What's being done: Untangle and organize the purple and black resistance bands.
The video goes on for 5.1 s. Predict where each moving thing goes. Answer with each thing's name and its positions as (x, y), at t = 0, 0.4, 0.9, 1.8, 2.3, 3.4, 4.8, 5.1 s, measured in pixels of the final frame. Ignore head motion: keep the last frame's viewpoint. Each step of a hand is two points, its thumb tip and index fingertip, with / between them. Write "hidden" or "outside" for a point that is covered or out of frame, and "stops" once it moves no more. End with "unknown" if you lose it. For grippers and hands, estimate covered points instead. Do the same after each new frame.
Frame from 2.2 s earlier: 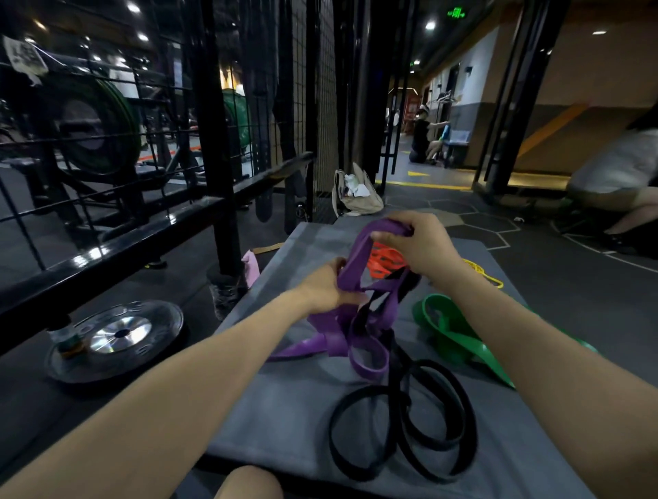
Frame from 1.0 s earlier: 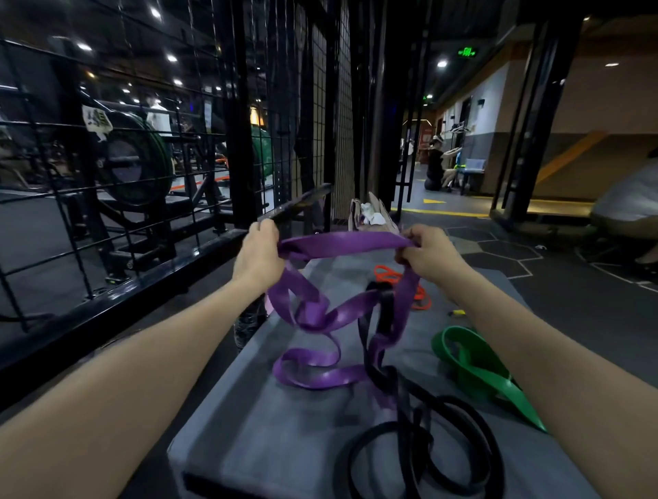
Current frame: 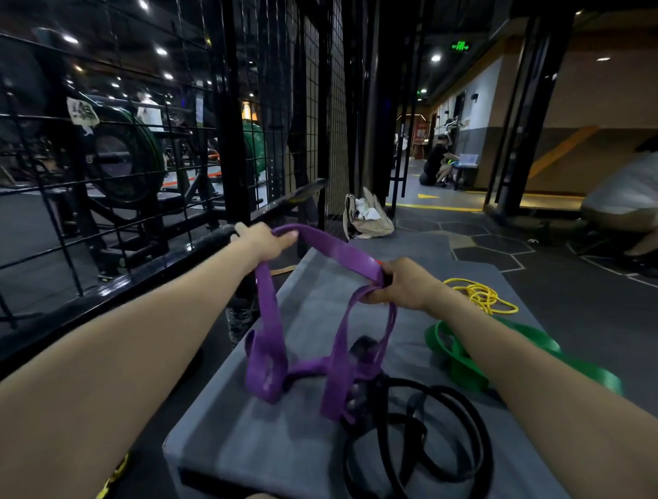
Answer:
purple resistance band: (334, 355) (329, 370) (293, 365) (311, 355) (313, 376) (298, 366) (265, 332) (295, 300)
black resistance band: (411, 427) (411, 427) (411, 427) (400, 431) (417, 417) (456, 419) (479, 400) (463, 403)
left hand: (297, 234)/(268, 244) (374, 318)/(367, 318) (263, 290)/(255, 292) (339, 390)/(337, 377) (320, 341)/(310, 351) (367, 385)/(349, 360) (264, 212)/(266, 212) (297, 174)/(297, 175)
right hand: (358, 299)/(373, 293) (356, 307)/(365, 301) (383, 305)/(396, 312) (370, 384)/(382, 382) (418, 364)/(411, 357) (466, 346)/(456, 344) (458, 289)/(476, 295) (450, 314)/(459, 310)

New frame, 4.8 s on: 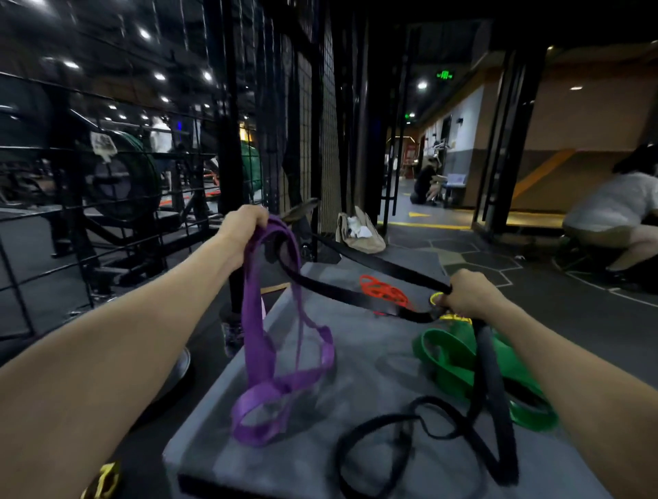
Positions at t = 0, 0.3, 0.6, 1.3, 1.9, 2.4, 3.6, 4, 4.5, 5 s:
purple resistance band: (262, 340) (290, 310) (303, 298) (310, 389) (321, 400) (317, 399) (344, 342) (357, 344) (348, 279) (345, 258)
black resistance band: (452, 396) (440, 400) (408, 404) (401, 408) (381, 406) (378, 412) (354, 426) (369, 436) stops
left hand: (262, 230)/(264, 231) (291, 198)/(292, 199) (303, 183)/(305, 187) (343, 290)/(339, 296) (373, 281)/(373, 301) (359, 304)/(362, 308) (287, 288)/(276, 305) (375, 323)/(350, 295) (346, 223)/(347, 227) (334, 198)/(335, 200)
right hand: (438, 300)/(454, 305) (431, 323)/(440, 320) (422, 336)/(420, 329) (376, 298)/(389, 311) (361, 298)/(356, 312) (368, 315)/(363, 302) (379, 243)/(374, 265) (379, 238)/(375, 251) (377, 225)/(382, 229) (345, 319)/(351, 305)

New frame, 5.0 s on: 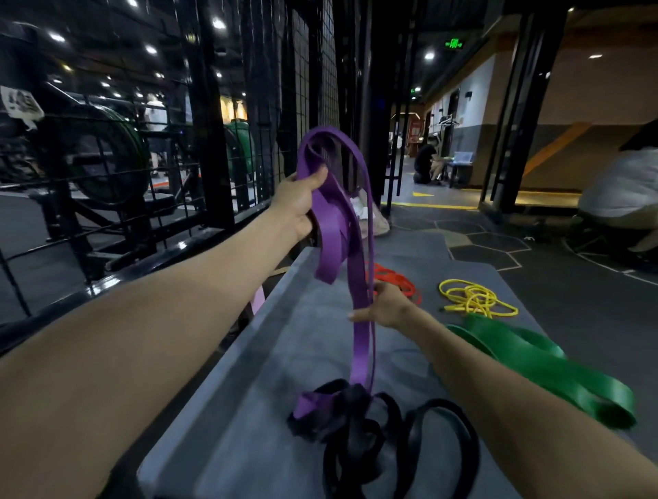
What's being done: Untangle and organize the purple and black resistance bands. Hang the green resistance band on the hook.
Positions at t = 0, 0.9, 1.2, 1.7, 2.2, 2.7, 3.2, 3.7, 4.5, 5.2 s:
purple resistance band: (344, 247) (319, 320) (325, 331) (325, 322) stops
black resistance band: (375, 437) (375, 437) (375, 437) (375, 437) (385, 453) (349, 432) (356, 445) (356, 413) stops
green resistance band: (535, 365) (535, 365) (535, 365) (535, 365) (535, 365) (535, 365) (535, 365) (506, 367) (489, 373) (496, 418)
left hand: (331, 175)/(332, 177) (327, 303)/(312, 315) (317, 333)/(296, 335) (362, 362)/(346, 361) (366, 472)/(354, 408) (333, 407)/(345, 357) (398, 393)/(378, 360) (461, 375)/(433, 344) (458, 369)/(430, 355) (488, 417)/(473, 384)
right hand: (346, 317)/(352, 301) (337, 311)/(343, 305) (342, 334)/(341, 327) (377, 364)/(383, 358) (442, 431)/(465, 427) (379, 435)/(375, 417) (425, 422)/(427, 412) (515, 394)/(522, 374) (554, 406)/(543, 391) (526, 440)/(538, 413)

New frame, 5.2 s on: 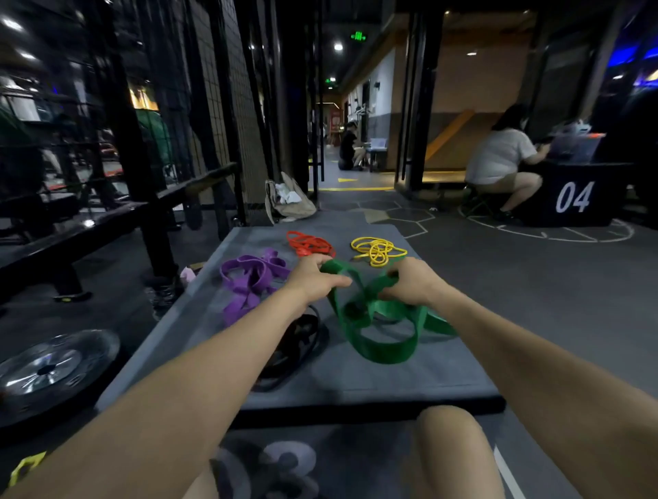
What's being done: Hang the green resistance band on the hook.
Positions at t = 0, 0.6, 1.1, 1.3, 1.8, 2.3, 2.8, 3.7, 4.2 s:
green resistance band: (382, 314) (370, 304) (377, 249) (379, 198) (369, 114) outside outside hidden hidden
left hand: (352, 283)/(344, 268) (324, 233)/(317, 246) (332, 147)/(328, 141) (347, 62)/(347, 68) outside outside outside unknown
right hand: (376, 293)/(386, 281) (359, 236)/(353, 236) (378, 145)/(358, 143) (397, 78)/(376, 57) outside outside outside unknown

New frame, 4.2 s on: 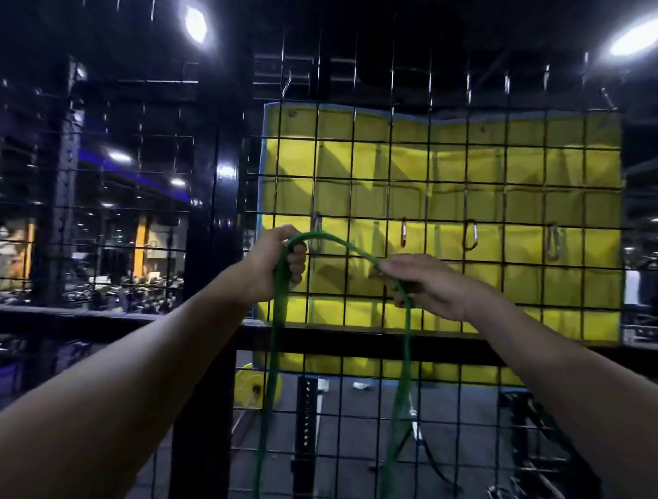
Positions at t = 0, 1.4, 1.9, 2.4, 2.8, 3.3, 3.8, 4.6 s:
green resistance band: (334, 345) (297, 310) (307, 303) (316, 309) (309, 313) (307, 314) (318, 323) (327, 330)
left hand: (300, 237)/(298, 248) (313, 229)/(310, 227) (310, 220)/(306, 222) (317, 211)/(310, 217) (314, 219)/(308, 230) (302, 221)/(310, 233) (312, 233)/(320, 241) (316, 235)/(318, 251)
right hand: (379, 272)/(371, 278) (302, 219)/(319, 225) (306, 220)/(318, 229) (315, 227)/(319, 231) (308, 221)/(317, 231) (302, 217)/(318, 229) (305, 216)/(322, 230) (311, 219)/(316, 236)

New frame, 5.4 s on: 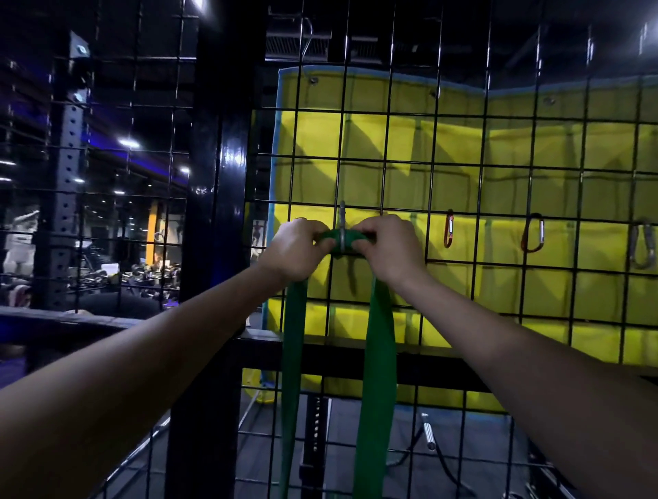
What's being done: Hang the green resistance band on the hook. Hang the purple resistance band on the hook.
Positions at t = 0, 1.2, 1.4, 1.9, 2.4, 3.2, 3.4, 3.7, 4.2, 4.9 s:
green resistance band: (339, 355) (333, 455) outside (379, 386) stops
left hand: (331, 235)/(330, 245) (326, 352)/(303, 290) (358, 406)/(345, 350) outside outside outside outside outside outside outside
right hand: (354, 239)/(347, 228) (357, 377)/(377, 311) (419, 437)/(426, 377) outside unknown

